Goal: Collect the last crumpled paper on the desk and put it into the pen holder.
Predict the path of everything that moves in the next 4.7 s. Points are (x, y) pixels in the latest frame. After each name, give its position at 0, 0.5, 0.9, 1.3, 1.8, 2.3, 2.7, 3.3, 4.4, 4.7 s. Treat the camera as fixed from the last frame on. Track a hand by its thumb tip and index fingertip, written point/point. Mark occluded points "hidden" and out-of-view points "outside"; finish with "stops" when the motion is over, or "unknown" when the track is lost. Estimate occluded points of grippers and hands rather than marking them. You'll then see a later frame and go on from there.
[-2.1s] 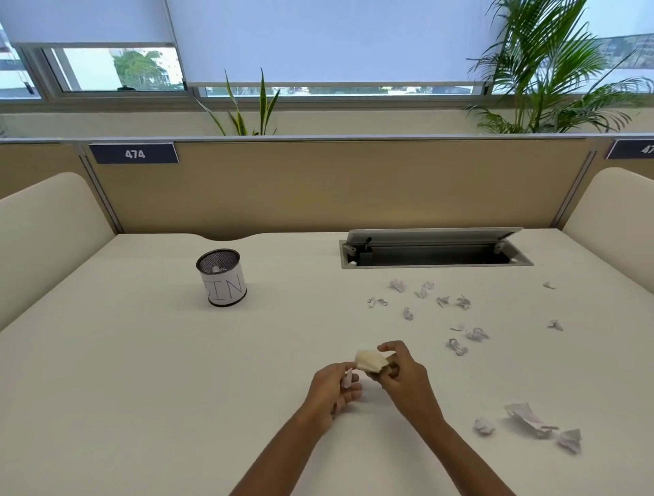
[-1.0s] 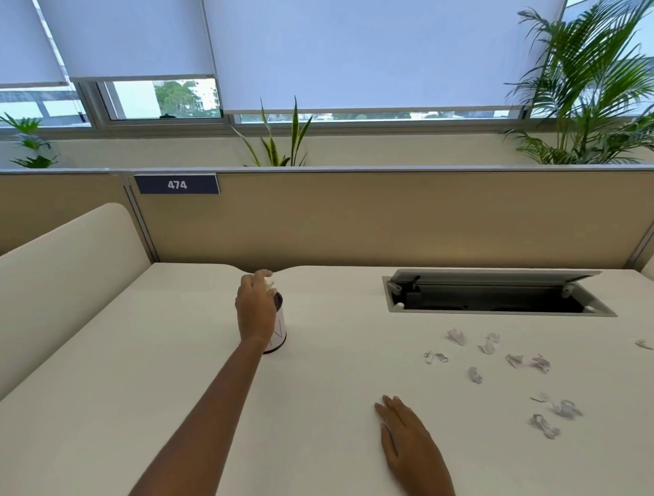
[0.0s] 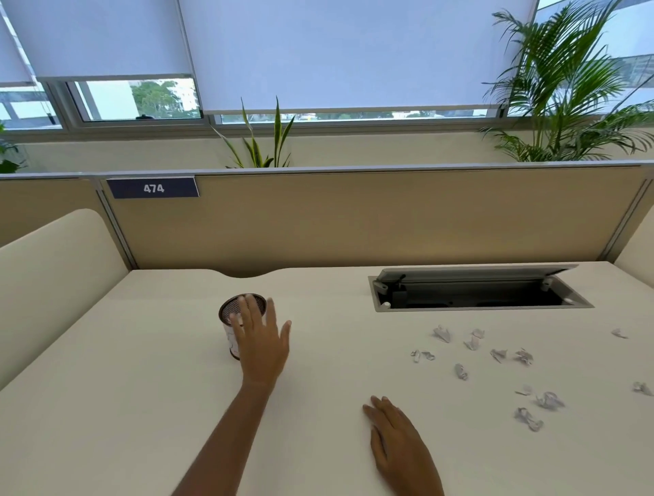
crumpled white paper scrap: (441, 333) (441, 333) (441, 333) (441, 333) (422, 361) (398, 396) (350, 392) (246, 284) (241, 314) (241, 314)
left hand: (284, 326)/(266, 313) (392, 413)/(373, 433) (389, 366)/(377, 351) (388, 364)/(404, 365) (395, 370)/(403, 369) (395, 379)/(415, 385) (346, 362)/(361, 368) (255, 277)/(251, 285) (358, 359)/(347, 370) (402, 391)/(387, 416)
right hand: (372, 468)/(365, 432) (411, 371)/(411, 349) (414, 365)/(408, 370) (416, 353)/(405, 354) (438, 367)/(438, 352) (405, 395)/(391, 390) (360, 387)/(351, 350) (356, 415)/(363, 412) (379, 404)/(374, 379) (434, 391)/(422, 371)

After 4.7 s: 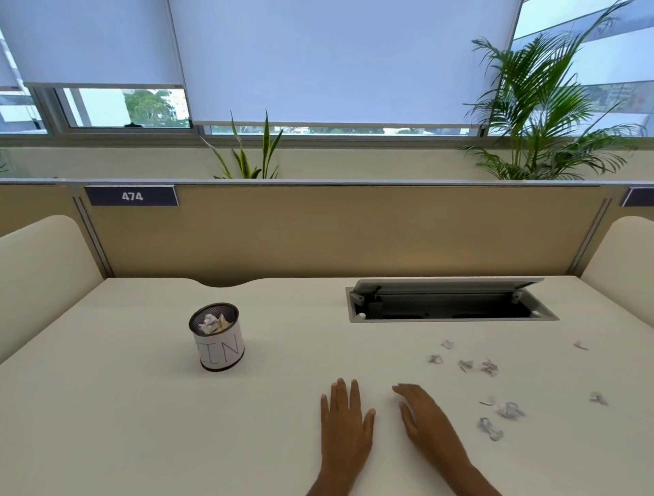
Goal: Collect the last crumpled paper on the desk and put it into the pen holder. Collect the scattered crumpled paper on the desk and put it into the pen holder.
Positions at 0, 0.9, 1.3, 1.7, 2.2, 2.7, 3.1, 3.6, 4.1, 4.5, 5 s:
crumpled white paper scrap: (435, 359) (403, 386) (404, 394) (427, 400) (401, 404) (323, 385) (229, 332) hidden hidden hidden hidden
crumpled white paper scrap: (466, 365) (466, 365) (466, 365) (466, 365) (404, 360) (334, 354) (271, 349) (226, 311) hidden hidden hidden
crumpled white paper scrap: (488, 367) (488, 367) (488, 367) (488, 367) (418, 361) (340, 355) (271, 349) (226, 311) hidden hidden hidden
left hand: (369, 401)/(356, 427) (399, 371)/(417, 373) (407, 378)/(417, 377) (428, 382)/(439, 381) (409, 406)/(410, 391) (322, 391)/(325, 379) (219, 340)/(230, 328) (220, 313)/(210, 288) (210, 320)/(200, 296) (211, 324)/(201, 299) (258, 358)/(238, 328)
right hand: (402, 401)/(391, 382) (413, 364)/(404, 352) (449, 350)/(439, 347) (427, 380)/(416, 368) (452, 372)/(442, 362) (370, 394)/(358, 395) (269, 342)/(271, 332) (231, 312)/(224, 310) (211, 330)/(212, 323) (219, 335)/(216, 330) (302, 382)/(277, 360)

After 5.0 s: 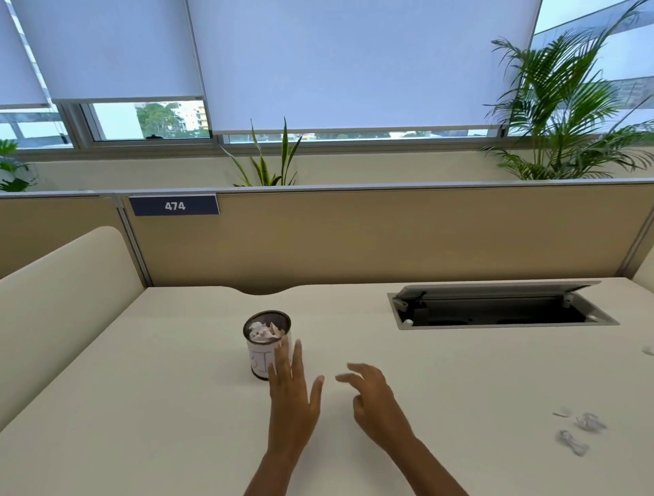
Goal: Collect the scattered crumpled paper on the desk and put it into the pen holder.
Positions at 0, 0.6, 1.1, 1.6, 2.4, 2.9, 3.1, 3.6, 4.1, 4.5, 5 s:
thin paper sliver: (561, 412) (561, 412) (561, 412) (561, 412) (561, 412) (561, 412) (535, 419) (463, 436) hidden hidden hidden
crumpled white paper scrap: (590, 422) (590, 422) (590, 422) (590, 422) (566, 430) (516, 447) (496, 441) (466, 448) (381, 414) hidden hidden
twisted white paper scrap: (571, 443) (571, 443) (570, 447) (578, 464) (542, 441) hidden hidden hidden hidden hidden hidden
left hand: (327, 369)/(298, 338) (494, 472)/(472, 421) (543, 461)/(540, 439) (552, 438)/(573, 444) (544, 435)/(562, 448) (506, 419)/(540, 437) (488, 417)/(511, 434) (463, 423)/(483, 433) (365, 399)/(383, 412) (293, 307)/(288, 320) (291, 312)/(277, 302)
right hand: (365, 393)/(337, 370) (566, 477)/(530, 447) (588, 449)/(568, 441) (613, 418)/(592, 407) (591, 435)/(567, 428) (526, 435)/(519, 437) (572, 433)/(557, 419) (487, 445)/(484, 450) (430, 423)/(411, 423) (410, 477)/(410, 438) (412, 421)/(403, 448)

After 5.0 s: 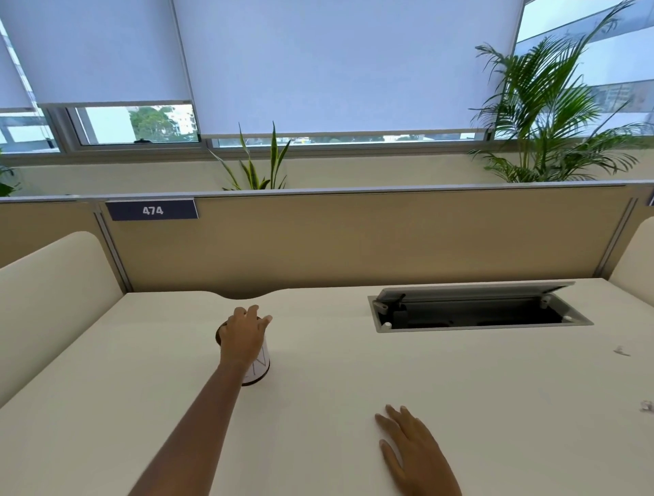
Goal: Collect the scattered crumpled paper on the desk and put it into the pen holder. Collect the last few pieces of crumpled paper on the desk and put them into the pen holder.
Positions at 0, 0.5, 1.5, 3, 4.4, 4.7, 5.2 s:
large crumpled white paper: outside outside outside outside hidden (335, 391) (245, 305)
crumpled white paper piece: outside outside outside outside hidden (337, 392) (243, 305)
left hand: (265, 317)/(252, 306) (361, 415)/(350, 380) outside (621, 485)/outside (399, 415)/(385, 380) (315, 417)/(281, 378) (295, 432)/(279, 402)
right hand: (380, 425)/(374, 452) (392, 432)/(383, 403) outside outside (398, 427)/(382, 426) (329, 382)/(322, 377) (246, 306)/(240, 299)

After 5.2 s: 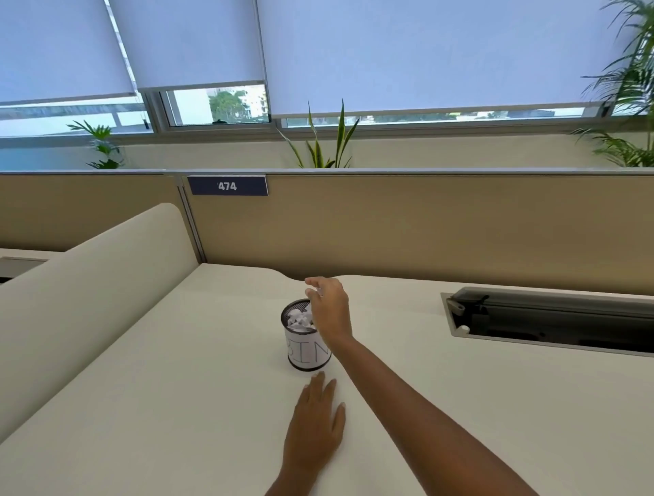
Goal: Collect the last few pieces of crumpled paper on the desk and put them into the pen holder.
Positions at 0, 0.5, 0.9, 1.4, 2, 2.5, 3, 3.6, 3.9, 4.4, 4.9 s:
tiny curled paper scrap: outside outside outside outside outside outside outside outside outside outside (628, 472)
small folded paper scrap: outside outside outside outside outside outside outside outside outside (633, 471) (552, 485)
large crumpled white paper: (312, 289) (301, 305) (293, 317) (293, 318) (303, 316) hidden hidden hidden hidden hidden hidden
left hand: (355, 430)/(340, 394) (348, 417)/(346, 387) (346, 397)/(344, 368) (344, 393)/(344, 365) (374, 428)/(369, 442) (516, 462)/(507, 428) outside outside outside outside (586, 472)/(619, 483)
right hand: (313, 290)/(307, 282) (290, 318)/(297, 302) (308, 322)/(297, 307) (313, 319)/(297, 319) (415, 384)/(388, 378) outside outside outside outside outside outside/(567, 485)

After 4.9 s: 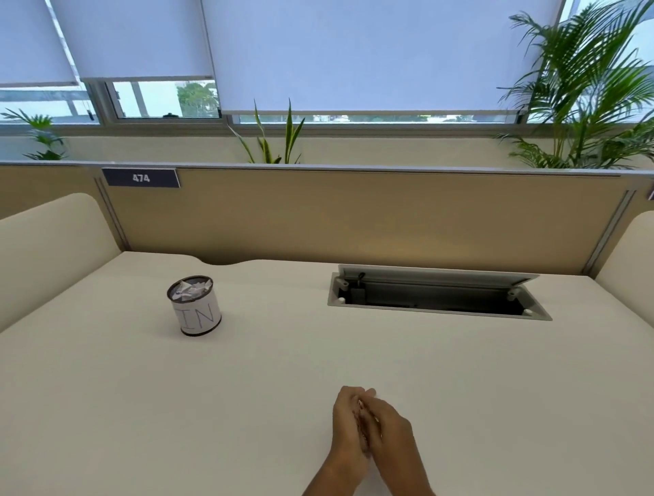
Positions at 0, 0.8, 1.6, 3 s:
tiny curled paper scrap: (407, 390) (246, 401) (193, 298) hidden
small folded paper scrap: (360, 406) (235, 401) (178, 296) hidden
left hand: (363, 388)/(386, 393) (202, 396)/(201, 360) (178, 395)/(180, 388) (188, 354)/(191, 331)
right hand: (365, 407)/(354, 399) (245, 406)/(236, 408) (190, 298)/(188, 300) (212, 295)/(203, 286)

